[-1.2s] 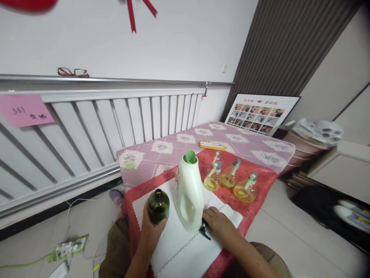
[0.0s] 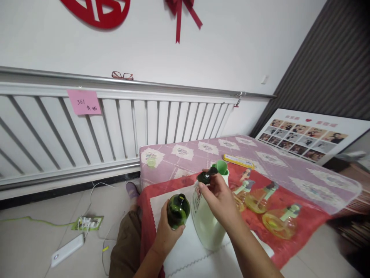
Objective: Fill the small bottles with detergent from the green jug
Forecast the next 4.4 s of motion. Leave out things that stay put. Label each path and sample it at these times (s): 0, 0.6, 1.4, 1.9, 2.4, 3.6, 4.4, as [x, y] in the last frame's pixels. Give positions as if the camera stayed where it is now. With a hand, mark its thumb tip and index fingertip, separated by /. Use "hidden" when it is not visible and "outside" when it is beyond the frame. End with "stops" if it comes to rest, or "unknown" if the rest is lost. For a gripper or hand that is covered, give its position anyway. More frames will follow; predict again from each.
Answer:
black pump head: [207, 176] [186, 193] [185, 196] [185, 194] [186, 195] stops
right hand: [200, 182]/[201, 173] [182, 197]/[181, 194] [179, 200]/[184, 192] [181, 198]/[179, 190] [182, 200]/[181, 195] [180, 200]/[180, 193] [181, 201]/[182, 192]

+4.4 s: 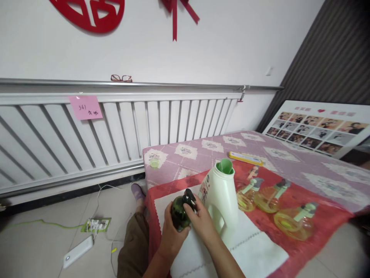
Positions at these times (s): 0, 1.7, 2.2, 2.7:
dark green round bottle: [180, 213] [168, 186] [166, 187] [169, 190]
black pump head: [189, 198] [170, 172] [164, 174] [166, 175]
left hand: [185, 227]/[172, 202] [175, 194]/[162, 182] [172, 195]/[157, 182] [172, 209]/[156, 195]

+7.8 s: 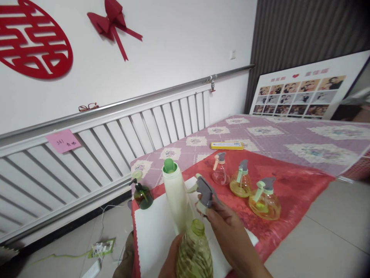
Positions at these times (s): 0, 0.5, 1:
grey and green spray head: [204, 193] [278, 181] [215, 189]
right hand: [203, 206]/[198, 197] [271, 188]/[268, 187] [213, 200]/[214, 197]

